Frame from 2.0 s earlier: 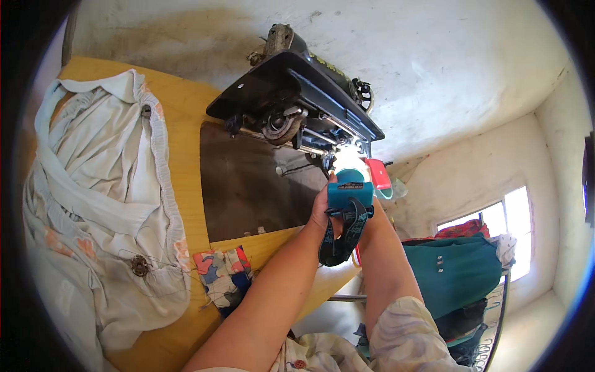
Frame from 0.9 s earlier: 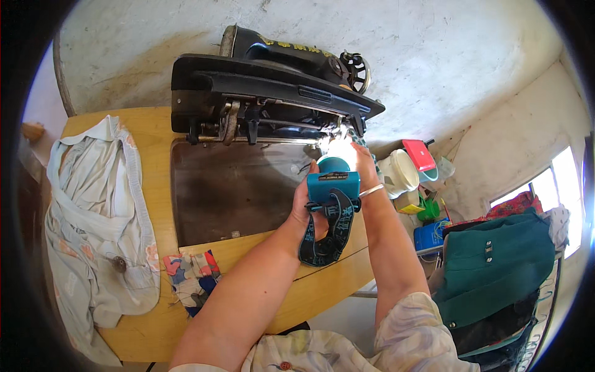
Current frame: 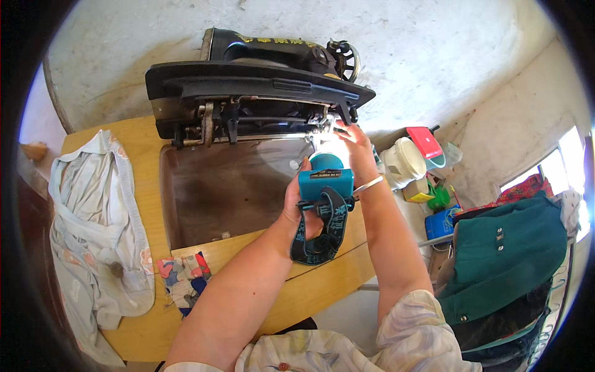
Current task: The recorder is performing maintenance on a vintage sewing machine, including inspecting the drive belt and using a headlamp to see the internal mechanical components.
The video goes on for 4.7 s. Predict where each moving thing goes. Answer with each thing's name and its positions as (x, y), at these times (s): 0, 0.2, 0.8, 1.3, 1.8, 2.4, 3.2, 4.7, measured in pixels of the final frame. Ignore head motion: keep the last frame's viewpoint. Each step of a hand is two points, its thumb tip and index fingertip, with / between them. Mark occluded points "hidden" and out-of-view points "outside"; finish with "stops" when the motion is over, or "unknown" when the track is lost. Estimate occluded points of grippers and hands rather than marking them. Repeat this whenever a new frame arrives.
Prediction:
teal headlamp with strap: (326, 179) (329, 177) (332, 178) (315, 175) (278, 233) (256, 237) (231, 218) (220, 223)
left hand: (304, 158)/(336, 167) (307, 159)/(337, 167) (302, 158)/(334, 166) (294, 153)/(328, 161) (252, 195)/(283, 219) (234, 192)/(283, 218) (198, 185)/(248, 194) (179, 183)/(251, 199)
right hand: (336, 136)/(337, 125) (334, 131)/(331, 130) (338, 132)/(323, 132) (320, 137)/(315, 134) (325, 125)/(322, 129) (331, 123)/(323, 124) (250, 134)/(236, 139) (254, 142)/(240, 102)

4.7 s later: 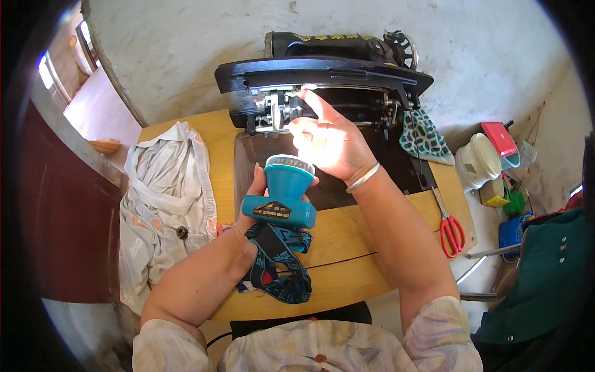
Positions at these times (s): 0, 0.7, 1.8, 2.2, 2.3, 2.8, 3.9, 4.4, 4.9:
teal headlamp with strap: (282, 199) (291, 179) (272, 191) (267, 192) (270, 196) (301, 206) (385, 185) (392, 176) (405, 175)
left hand: (247, 163)/(313, 180) (260, 162)/(296, 169) (255, 168)/(295, 177) (251, 167)/(290, 178) (251, 169)/(284, 178) (279, 180)/(314, 186) (366, 156)/(398, 172) (375, 156)/(397, 163) (390, 160)/(406, 165)
right hand: (312, 126)/(300, 94) (301, 147)/(291, 138) (294, 162)/(283, 130) (294, 163)/(281, 128) (306, 160)/(291, 128) (391, 158)/(384, 153) (392, 147)/(378, 115) (404, 156)/(382, 123) (409, 146)/(387, 120)

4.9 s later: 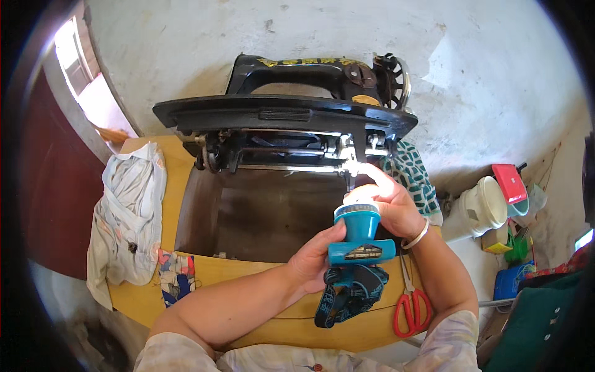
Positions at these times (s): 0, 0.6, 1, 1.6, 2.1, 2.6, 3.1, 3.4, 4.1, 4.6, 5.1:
teal headlamp with strap: (360, 240) (365, 236) (363, 235) (363, 240) (334, 230) (329, 239) (334, 249) (339, 245) (351, 244) (357, 237) (360, 234)
left hand: (340, 222)/(367, 227) (348, 221)/(371, 228) (345, 218)/(373, 227) (343, 223)/(370, 231) (324, 206)/(357, 211) (304, 209)/(363, 221) (311, 213)/(362, 225) (319, 217)/(363, 225) (334, 221)/(368, 225) (340, 216)/(369, 222) (339, 209)/(375, 224)
right hand: (371, 207)/(357, 166) (374, 207)/(363, 169) (364, 196)/(361, 163) (359, 195)/(364, 162) (362, 362)/(351, 354) (404, 201)/(396, 205) (397, 148)/(389, 126) (388, 164)/(382, 139) (396, 161)/(388, 136) (396, 162)/(374, 133) (399, 153)/(377, 132)

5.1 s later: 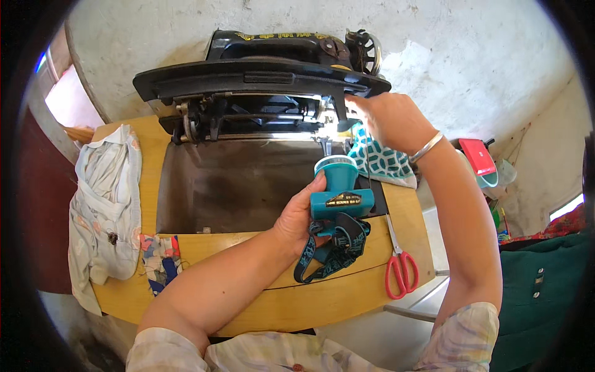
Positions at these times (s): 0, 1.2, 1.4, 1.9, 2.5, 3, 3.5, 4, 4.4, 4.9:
teal headlamp with strap: (340, 192) (335, 190) (333, 192) (332, 196) (340, 226) (362, 175) (383, 175) (394, 185) (398, 188) (414, 196)
left hand: (318, 167)/(353, 182) (312, 166)/(347, 179) (314, 168)/(345, 177) (314, 176)/(341, 181) (318, 192)/(348, 210) (341, 131)/(356, 169) (364, 139)/(375, 167) (392, 150)/(375, 183) (398, 150)/(379, 191) (412, 164)/(399, 201)
right hand: (371, 115)/(349, 96) (374, 103)/(354, 92) (372, 119)/(360, 99) (373, 132)/(359, 108) (374, 163)/(356, 129) (338, 189)/(322, 157) (342, 182)/(318, 160) (357, 153)/(326, 127) (340, 137)/(331, 121) (350, 151)/(347, 120)

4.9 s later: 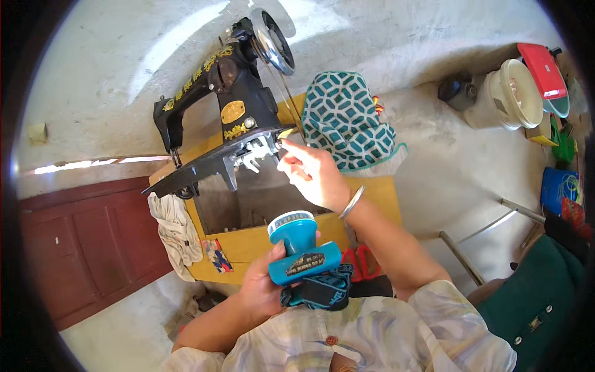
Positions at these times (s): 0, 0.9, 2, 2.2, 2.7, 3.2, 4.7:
teal headlamp with strap: (301, 251) (289, 244) (272, 236) (272, 240) (273, 234) (274, 232) (267, 252)
left hand: (277, 242)/(313, 236) (271, 234)/(298, 228) (252, 225)/(285, 219) (250, 226)/(282, 220) (252, 219)/(283, 218) (255, 216)/(285, 218) (246, 244)/(281, 235)
right hand: (292, 168)/(280, 140) (285, 192)/(278, 168) (273, 184)/(265, 163) (264, 182)/(256, 168) (269, 183)/(258, 166) (259, 192)/(252, 178) (259, 162)/(254, 169)

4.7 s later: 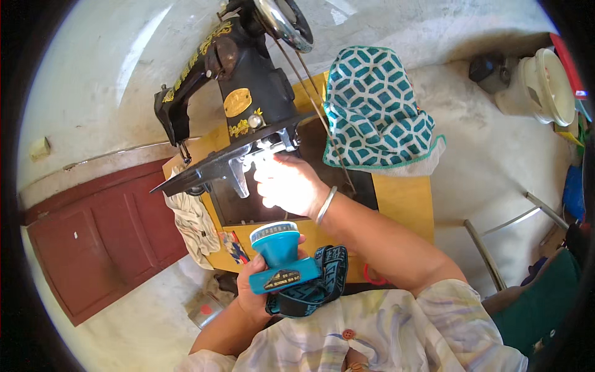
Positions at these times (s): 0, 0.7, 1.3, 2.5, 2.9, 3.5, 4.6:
teal headlamp with strap: (282, 262) (292, 278) (273, 290) (272, 258) (254, 241) (261, 232) (269, 233)
left hand: (258, 257)/(298, 240) (264, 265)/(303, 252) (256, 273)/(284, 281) (251, 251)/(289, 240) (232, 229)/(255, 229) (233, 215)/(262, 219) (245, 229)/(275, 216)
right hand: (273, 155)/(267, 165) (290, 156)/(276, 160) (284, 150)/(276, 152) (274, 143)/(279, 140) (277, 118)/(260, 132) (244, 151)/(232, 144) (283, 142)/(275, 137)

